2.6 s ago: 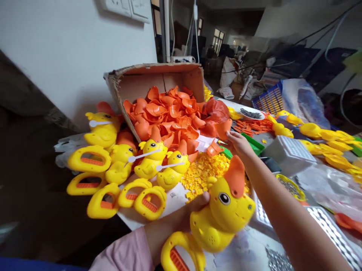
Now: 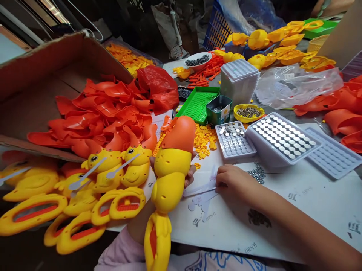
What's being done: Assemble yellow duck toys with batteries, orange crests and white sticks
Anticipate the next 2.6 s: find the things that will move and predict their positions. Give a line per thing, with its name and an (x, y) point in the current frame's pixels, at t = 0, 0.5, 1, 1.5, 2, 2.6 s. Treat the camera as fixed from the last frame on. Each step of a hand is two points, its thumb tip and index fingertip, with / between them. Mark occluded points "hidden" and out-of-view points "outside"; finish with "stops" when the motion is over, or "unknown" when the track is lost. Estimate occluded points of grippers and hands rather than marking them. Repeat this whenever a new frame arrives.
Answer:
yellow duck toy with loop handle: (167, 190) (163, 180) (210, 210) (209, 206) (207, 205) (206, 204)
orange crest piece: (180, 135) (167, 127) (224, 153) (219, 149) stops
white plastic stick: (203, 189) (214, 153) (245, 156) (233, 174) (245, 181) (242, 188)
left hand: (155, 156)/(198, 154) (142, 152)/(174, 140) (199, 179)/(214, 174) (201, 181)/(210, 167) (201, 188)/(208, 163) (197, 182)/(209, 161)
right hand: (219, 190)/(218, 190) (229, 166)/(221, 165) (223, 172)/(225, 171) (222, 172)/(223, 177) (221, 176)/(222, 181) (217, 181)/(215, 178)

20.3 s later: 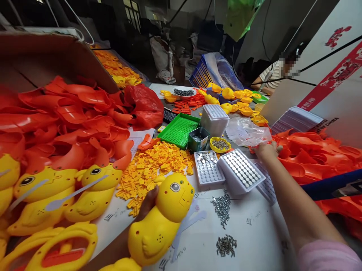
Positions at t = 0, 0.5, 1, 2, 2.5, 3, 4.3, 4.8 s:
yellow duck toy with loop handle: (153, 233) (150, 239) (162, 262) (162, 268) (178, 261) (177, 262) (174, 260) hidden
orange crest piece: (266, 146) (247, 165) (207, 206) (211, 205) (205, 192) (205, 191) (206, 192) hidden
left hand: (156, 186)/(180, 182) (160, 188)/(189, 188) (187, 219)/(206, 217) (184, 233)/(198, 204) (197, 247)/(185, 194) (194, 248)/(188, 203) (183, 253)/(191, 196) unknown

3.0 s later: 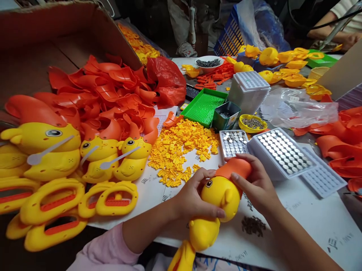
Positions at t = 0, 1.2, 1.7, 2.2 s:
orange crest piece: (171, 120) (171, 120) (169, 123) (210, 119)
left hand: (220, 221)/(213, 179) (211, 223)/(217, 173) unknown

